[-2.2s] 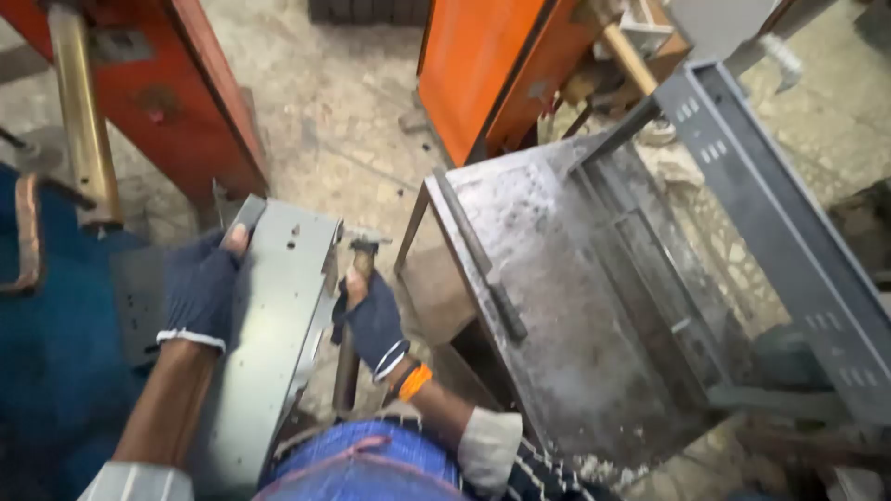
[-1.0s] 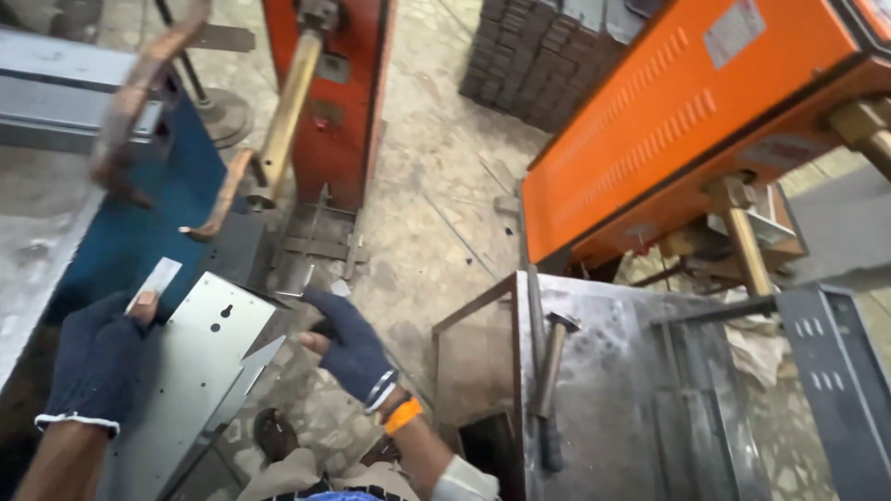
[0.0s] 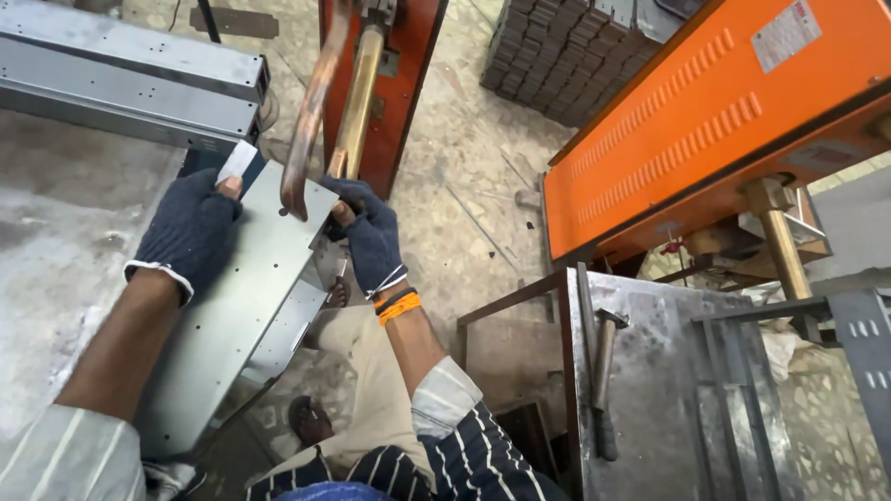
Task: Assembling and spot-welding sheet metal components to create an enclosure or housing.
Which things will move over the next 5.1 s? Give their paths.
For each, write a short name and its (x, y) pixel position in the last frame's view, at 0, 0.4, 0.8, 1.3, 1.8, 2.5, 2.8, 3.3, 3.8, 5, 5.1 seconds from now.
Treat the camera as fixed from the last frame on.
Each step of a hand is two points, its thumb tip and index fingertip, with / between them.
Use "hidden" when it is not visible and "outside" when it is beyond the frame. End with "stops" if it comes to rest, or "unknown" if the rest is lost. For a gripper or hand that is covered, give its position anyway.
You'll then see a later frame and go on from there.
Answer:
grey sheet metal enclosure frame: (237, 313) (243, 308) (238, 292) (264, 284) (265, 284) (264, 283) (261, 288) (264, 290) (259, 292) (238, 307) (242, 306)
small flat metal strip: (237, 164) (228, 160) (270, 221) (397, 215) (369, 196) (371, 191) (369, 185) (376, 186) (372, 195) (357, 206) (360, 206)
left hand: (235, 180)/(230, 203) (230, 176)/(235, 203) (249, 232)/(267, 226) (286, 225)/(273, 159) (291, 210)/(280, 175) (291, 195)/(276, 170) (297, 196)/(283, 170) (302, 202)/(280, 178) (295, 204)/(284, 177) (284, 220)/(278, 193) (287, 219)/(278, 195)
right hand: (332, 201)/(323, 186) (338, 194)/(331, 179) (325, 224)/(326, 221) (407, 230)/(400, 218) (377, 209)/(362, 176) (376, 200)/(362, 169) (367, 191)/(356, 169) (365, 185)/(356, 171) (359, 192)/(353, 180) (310, 241)/(347, 192) (322, 245)/(350, 194)

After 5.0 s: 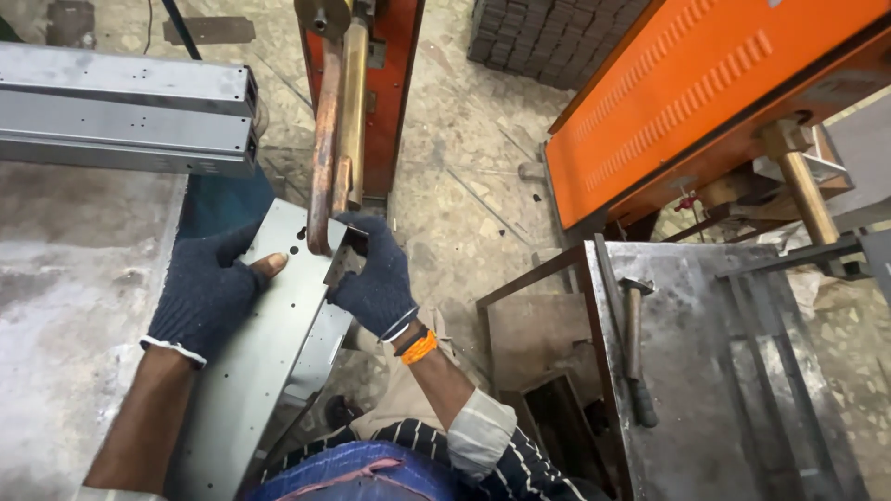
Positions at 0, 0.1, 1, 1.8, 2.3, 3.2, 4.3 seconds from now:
grey sheet metal enclosure frame: (251, 355) (254, 353) (249, 345) (252, 345) (267, 330) (268, 335) (327, 402)
small flat metal strip: (355, 231) (357, 230) (357, 234) (361, 226) (370, 211) (364, 206) (380, 265)
left hand: (283, 258)/(271, 229) (285, 257)/(272, 231) (282, 255)/(272, 224) (287, 249)/(279, 223) (295, 232)/(290, 210) (294, 234)/(289, 206) (334, 295)/(318, 271)
right hand: (312, 274)/(343, 219) (325, 277)/(346, 220) (325, 279)/(349, 223) (327, 275)/(353, 219) (338, 247)/(360, 198) (339, 260)/(352, 192) (416, 272)/(417, 262)

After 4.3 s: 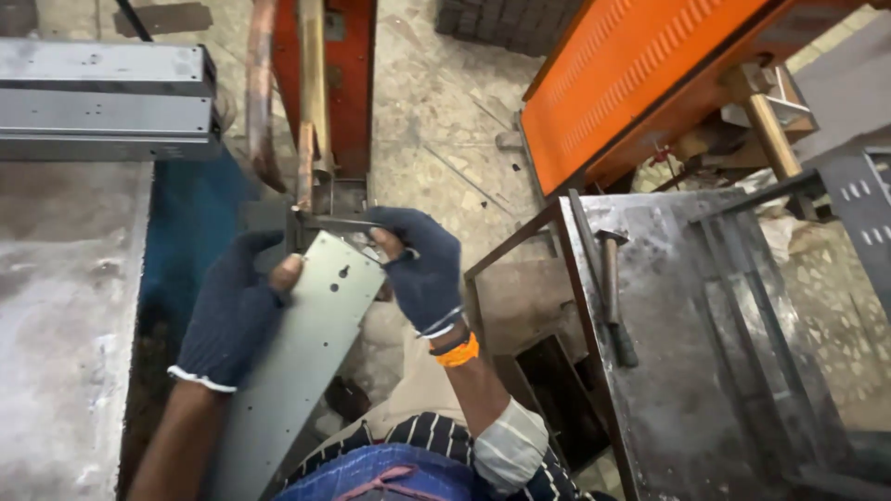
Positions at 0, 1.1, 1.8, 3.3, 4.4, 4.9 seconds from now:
hammer with wooden handle: (611, 274) (590, 263) (537, 284) (597, 270) stops
grey sheet metal enclosure frame: (299, 362) (411, 323) (405, 328) (325, 369) (173, 285) (165, 282)
small flat metal strip: (338, 223) (412, 195) (388, 198) (310, 274) (234, 172) (241, 180)
left hand: (298, 259)/(282, 239) (419, 213)/(409, 223) (396, 218)/(393, 222) (311, 290)/(302, 297) (225, 185)/(200, 207) (233, 184)/(223, 182)
right hand: (376, 227)/(376, 218) (581, 283)/(574, 285) (501, 295)/(503, 293) (471, 272)/(471, 250) (309, 269)/(311, 228) (316, 282)/(309, 237)

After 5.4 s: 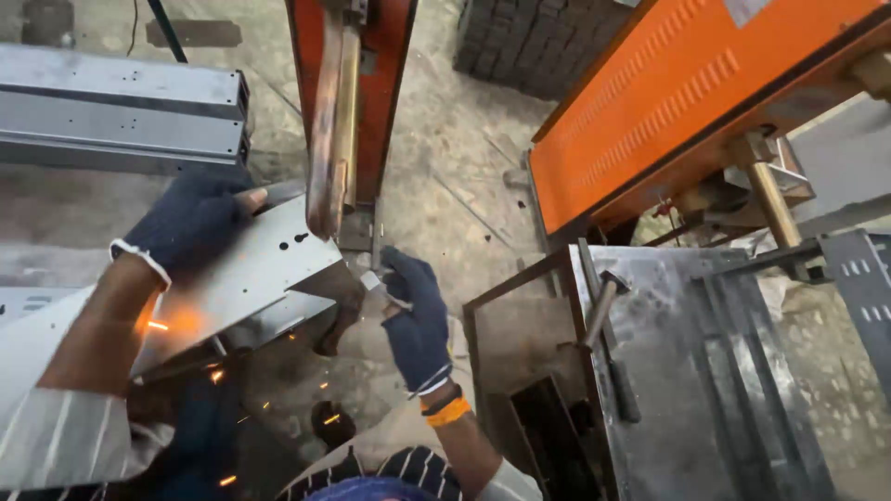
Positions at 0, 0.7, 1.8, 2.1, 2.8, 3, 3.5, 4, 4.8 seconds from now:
grey sheet metal enclosure frame: (202, 299) (260, 392) (566, 404) (624, 425) (860, 446) (853, 410) outside (853, 388) (853, 388)
small flat metal strip: (278, 192) (317, 277) (552, 216) (550, 199) (644, 271) (659, 286) (642, 285) (597, 285) hidden
left hand: (258, 195)/(239, 212) (299, 279)/(287, 311) (537, 212)/(517, 219) (535, 201)/(521, 210) (632, 268)/(626, 285) (648, 281)/(640, 298) (631, 289)/(623, 299) (596, 272)/(585, 282) (172, 306)/(181, 325)
right hand: (391, 307)/(388, 255) (374, 380)/(369, 332) (549, 406)/(578, 429) (614, 417)/(654, 443) (818, 351)/(853, 370) (814, 338)/(843, 353) (843, 321)/(880, 319) (593, 301)/(595, 288) (346, 340)/(323, 318)

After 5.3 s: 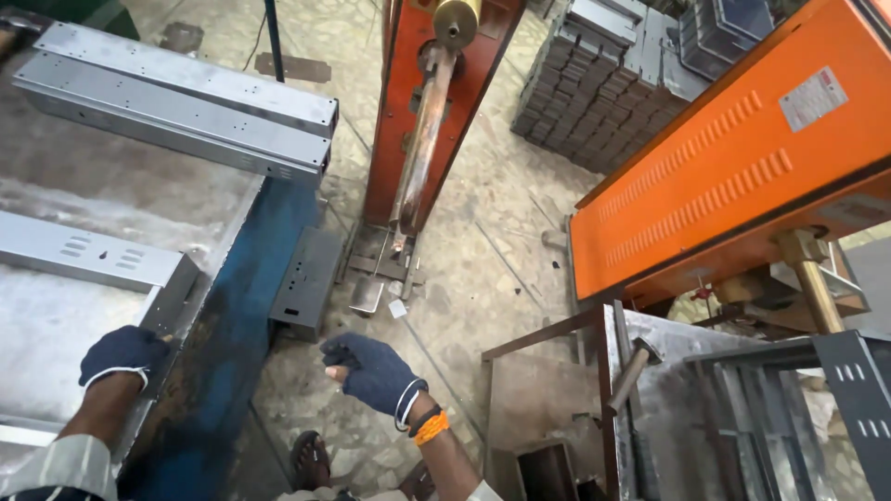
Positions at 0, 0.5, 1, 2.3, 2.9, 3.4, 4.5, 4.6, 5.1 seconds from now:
grey sheet metal enclosure frame: (84, 327) (160, 337) (332, 363) (520, 395) (444, 392) (418, 367) (394, 385) (391, 383) (396, 371)
left hand: (169, 341)/(157, 339) (314, 360)/(303, 353) (524, 387)/(502, 395) (441, 328)/(425, 279) (382, 301)/(368, 261) (385, 279)/(380, 244) (361, 275)/(365, 235) (365, 284)/(370, 234) (366, 283)/(364, 232)
right hand: (332, 371)/(326, 351) (366, 364)/(363, 346) (495, 352)/(469, 335) (510, 346)/(494, 315) (428, 328)/(418, 311) (427, 291)/(413, 284) (355, 302)/(421, 238) stops

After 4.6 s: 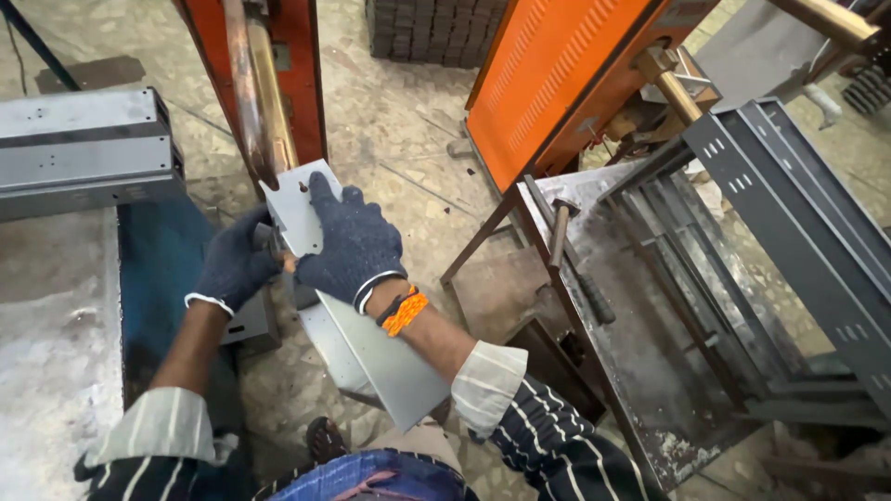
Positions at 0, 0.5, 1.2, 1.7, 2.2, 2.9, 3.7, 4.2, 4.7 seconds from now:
grey sheet metal enclosure frame: (355, 313) (355, 304) (359, 304) (360, 300) (364, 300) (364, 297) (361, 296) (361, 286) (370, 288)
small flat metal strip: hidden hidden (276, 252) (253, 205) (259, 204) (264, 209) (261, 195) (250, 196) (243, 203)
left hand: (292, 251)/(273, 203) (294, 252)/(267, 206) (286, 256)/(268, 204) (266, 209)/(253, 202) (274, 199)/(276, 183) (291, 209)/(284, 188) (292, 200)/(280, 167) (268, 192)/(267, 171) (262, 196)/(264, 183)
right hand: (289, 264)/(319, 177) (293, 264)/(320, 175) (299, 262)/(320, 174) (303, 258)/(322, 172) (306, 262)/(319, 174) (303, 259)/(317, 170) (306, 263)/(323, 174) (306, 258)/(316, 173) (311, 264)/(310, 174)

